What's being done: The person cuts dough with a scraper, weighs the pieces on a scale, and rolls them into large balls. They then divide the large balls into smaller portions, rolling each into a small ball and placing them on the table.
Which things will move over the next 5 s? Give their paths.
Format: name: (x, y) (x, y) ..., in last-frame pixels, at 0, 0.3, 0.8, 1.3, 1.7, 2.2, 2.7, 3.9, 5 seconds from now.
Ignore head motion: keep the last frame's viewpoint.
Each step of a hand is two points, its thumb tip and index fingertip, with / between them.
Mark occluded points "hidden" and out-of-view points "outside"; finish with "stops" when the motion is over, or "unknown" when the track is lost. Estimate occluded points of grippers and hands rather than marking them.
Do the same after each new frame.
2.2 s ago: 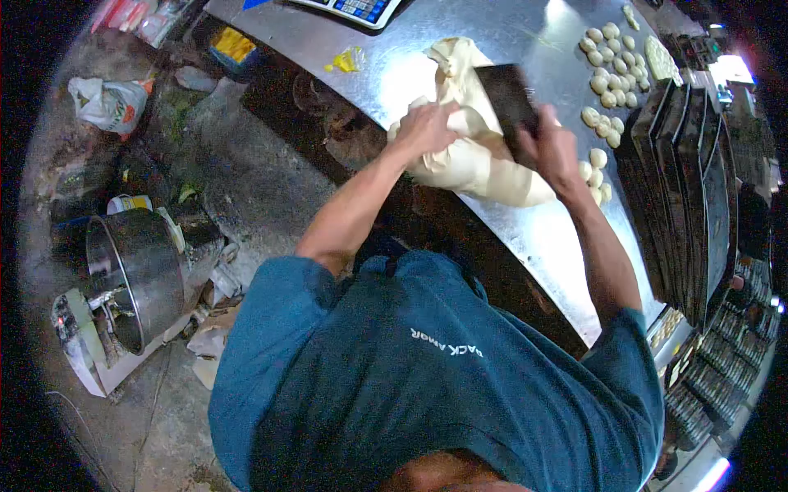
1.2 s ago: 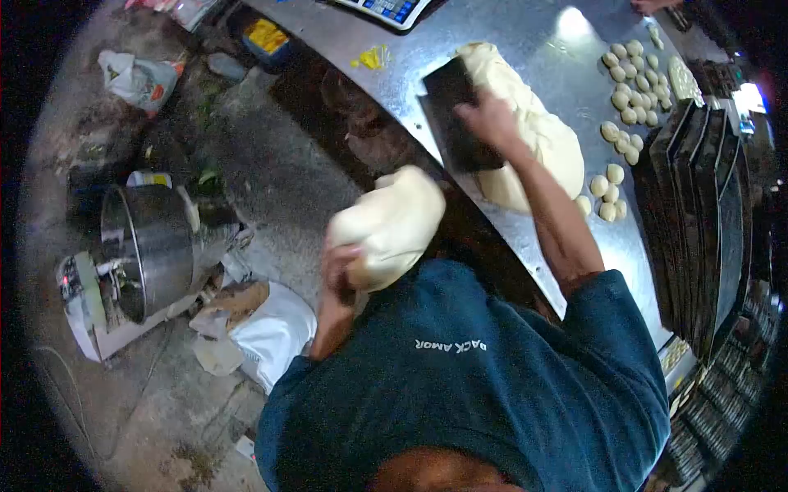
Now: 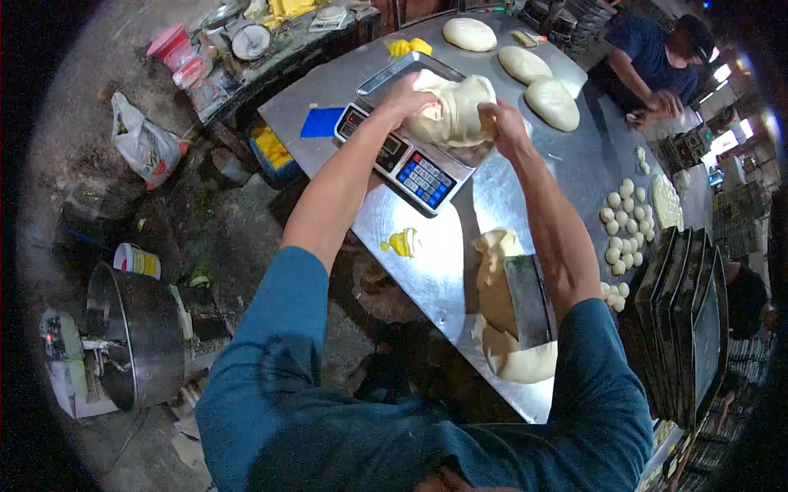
dark metal dough scraper: (529, 299) (529, 299) (533, 313) (504, 297) (549, 320) (479, 272) (494, 336) (525, 326) (534, 307)
large dough portion: (451, 109) (449, 113) (449, 113) (449, 113) (449, 113) (449, 113) (449, 113) (449, 113) (436, 103)
small dough piece: hidden hidden hidden hidden hidden (454, 252) (432, 82) hidden hidden
left hand: (438, 99)/(432, 82) (403, 124)/(395, 105) (501, 277)/(500, 257) (511, 280)/(512, 254) (503, 279)/(514, 259) (454, 244)/(460, 237) (419, 85)/(421, 70) (491, 251)/(499, 243) (401, 113)/(415, 93)
right hand: (481, 103)/(476, 100) (539, 219)/(554, 202) (547, 319)/(557, 311) (479, 308)/(517, 291) (535, 336)/(549, 335) (480, 284)/(494, 282) (489, 355)/(508, 347) (523, 342)/(535, 334) (468, 82)/(473, 67)

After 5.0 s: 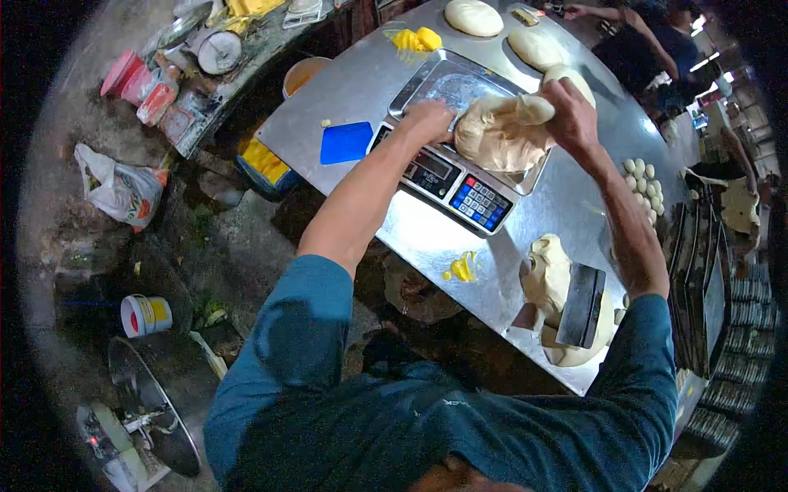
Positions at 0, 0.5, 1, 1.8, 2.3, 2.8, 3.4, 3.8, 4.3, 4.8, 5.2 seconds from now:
large dough portion: (502, 132) (587, 127) (600, 300) (607, 395) (634, 388) (617, 398) (660, 368) (622, 400) (648, 367) (658, 395) (637, 393)
left hand: (446, 131)/(455, 105) (464, 143)/(462, 114) (573, 263)/(587, 252) (628, 381)/(620, 374) (655, 374)/(652, 365) (632, 399)/(623, 388) (670, 365)/(667, 354) (635, 393)/(626, 389) (656, 363)/(652, 355) (659, 393)/(664, 383) (658, 373)/(655, 366)
right hand: (538, 110)/(545, 94) (647, 104)/(667, 81) (656, 338)/(659, 307) (616, 410)/(609, 405) (657, 371)/(659, 362) (628, 400)/(620, 397) (675, 362)/(677, 349) (637, 392)/(630, 389) (662, 366)/(654, 358) (679, 399)/(675, 383) (656, 389)/(649, 376)

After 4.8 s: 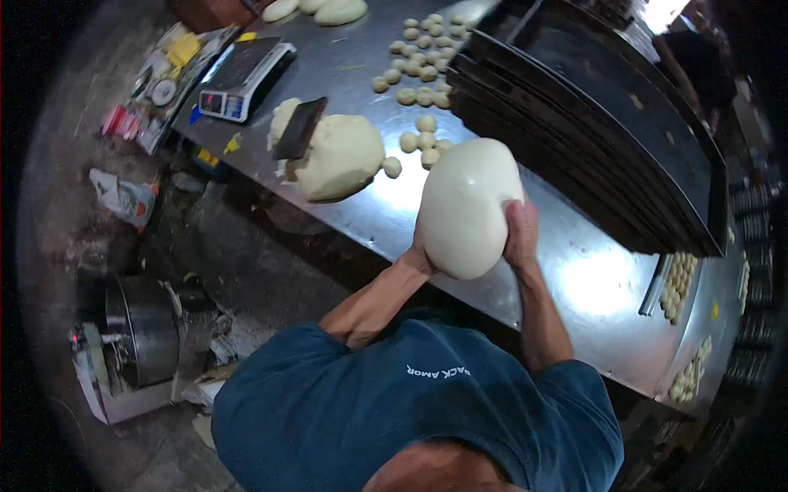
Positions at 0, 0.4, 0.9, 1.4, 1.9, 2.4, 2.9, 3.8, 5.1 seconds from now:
large dough portion: (469, 207) (401, 203) (362, 222) (453, 260) (478, 243) (479, 235) (476, 246) outside hidden
left hand: (437, 187)/(475, 181) (365, 135)/(390, 141) (341, 200)/(366, 188) (425, 222)/(445, 214) (443, 215)/(427, 193) (499, 252)/(511, 227) (463, 225)/(447, 205) (212, 181)/(217, 172) (299, 313)/(301, 311)
right hand: (526, 198)/(507, 174) (437, 186)/(416, 171) (400, 201)/(421, 155) (505, 227)/(472, 217) (494, 249)/(517, 222) (464, 226)/(473, 199) (508, 233)/(510, 232) (288, 54)/(290, 31) (318, 277)/(316, 270)

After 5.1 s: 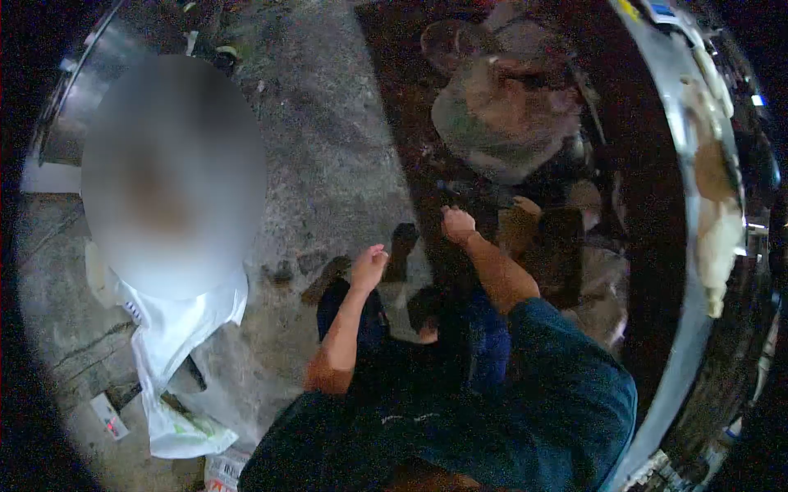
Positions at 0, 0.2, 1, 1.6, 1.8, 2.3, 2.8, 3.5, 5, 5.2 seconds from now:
dark metal dough scraper: hidden hidden hidden hidden hidden hidden hidden (739, 170) (698, 83) hidden
large dough portion: hidden hidden hidden hidden hidden hidden hidden hidden (699, 107) (727, 103)
left hand: (385, 253)/(381, 247) (392, 241)/(387, 230) (410, 234)/(407, 217) (412, 240)/(410, 223) (412, 240)/(410, 223) (409, 239)/(407, 223) (416, 264)/(407, 236) (697, 272)/(688, 218) (702, 86)/(684, 75) (713, 70)/(709, 45)
right hand: (443, 223)/(445, 210) (433, 192)/(435, 179) (570, 182)/(565, 168) (567, 169)/(561, 161) (543, 179)/(558, 164) (553, 167)/(552, 155) (519, 257)/(528, 235) (752, 190)/(741, 208) (707, 100)/(705, 102) unknown

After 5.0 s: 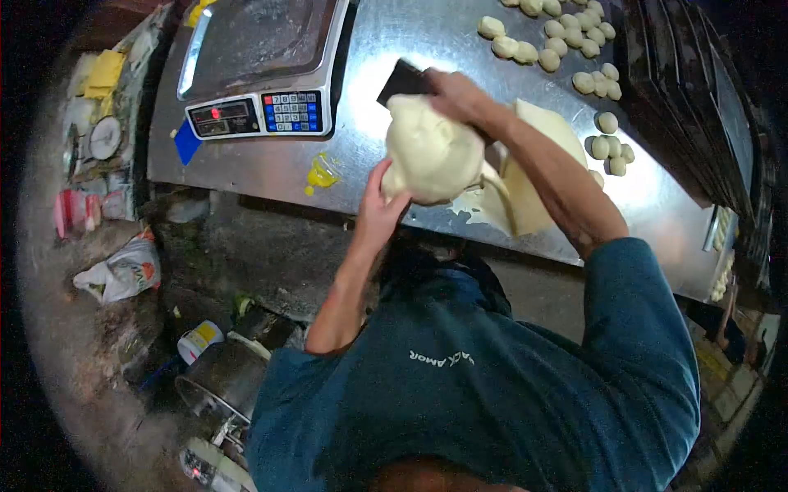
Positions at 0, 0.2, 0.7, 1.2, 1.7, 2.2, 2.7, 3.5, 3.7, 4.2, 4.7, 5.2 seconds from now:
dark metal dough scraper: (409, 84) (490, 80) (484, 161) (443, 134) (443, 134) (453, 127) (522, 128) (478, 225) (488, 242) (522, 256) (586, 262) (585, 233)
large dough portion: (433, 148) (437, 174) (421, 167) (287, 219) (235, 25) (255, 34) stops
small dough piece: hidden hidden hidden hidden hidden hidden hidden (406, 213) (270, 31) hidden hidden hidden
left hand: (412, 190)/(397, 162) (399, 194)/(364, 132) (403, 169)/(403, 150) (220, 248)/(244, 176) (191, 30)/(199, 19) (297, 163)/(300, 141) (474, 220)/(460, 191) (402, 212)/(393, 197) (279, 45)/(263, 26) (262, 96)/(248, 87) (530, 219)/(506, 177) (523, 190)/(520, 169)
right hand: (431, 99)/(434, 83) (494, 94)/(507, 83) (466, 162)/(482, 154) (442, 110)/(471, 88) outside (465, 116)/(488, 102) (538, 107)/(539, 102) (488, 226)/(499, 196) (495, 236)/(505, 203) (532, 253)/(545, 229) (593, 252)/(608, 231) (590, 211)/(612, 180)

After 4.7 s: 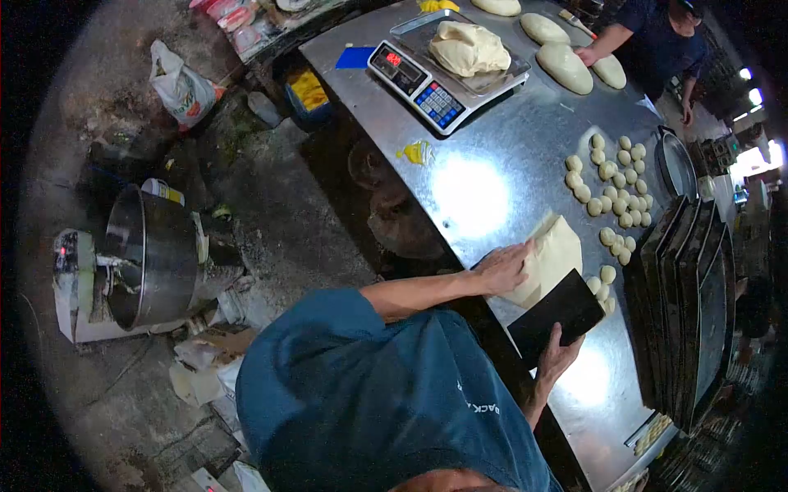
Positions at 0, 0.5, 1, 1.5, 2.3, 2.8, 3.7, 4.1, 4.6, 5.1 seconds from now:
dark metal dough scraper: (555, 319) (567, 289) (496, 289) (529, 277) (565, 314) (575, 277) (519, 263) (518, 200) (501, 156) (502, 155)
small dough piece: hidden hidden (518, 198) (468, 24) hidden hidden hidden hidden hidden hidden
left hand: (526, 276)/(527, 241) (530, 261)/(536, 249) (519, 191)/(521, 186) (464, 25)/(459, 13) (540, 259)/(546, 237) (547, 242)/(544, 245) (472, 39)/(472, 31) (443, 108)/(440, 92) (278, 302)/(286, 297) (307, 225)/(309, 220)
right hand: (560, 324)/(577, 318) (573, 288)/(598, 278) (505, 288)/(519, 275) (532, 286)/(546, 279) (573, 318)/(587, 311) (584, 276)/(602, 266) (525, 270)/(535, 265) (533, 196)/(537, 193) (517, 162)/(527, 164) (519, 162)/(531, 164)

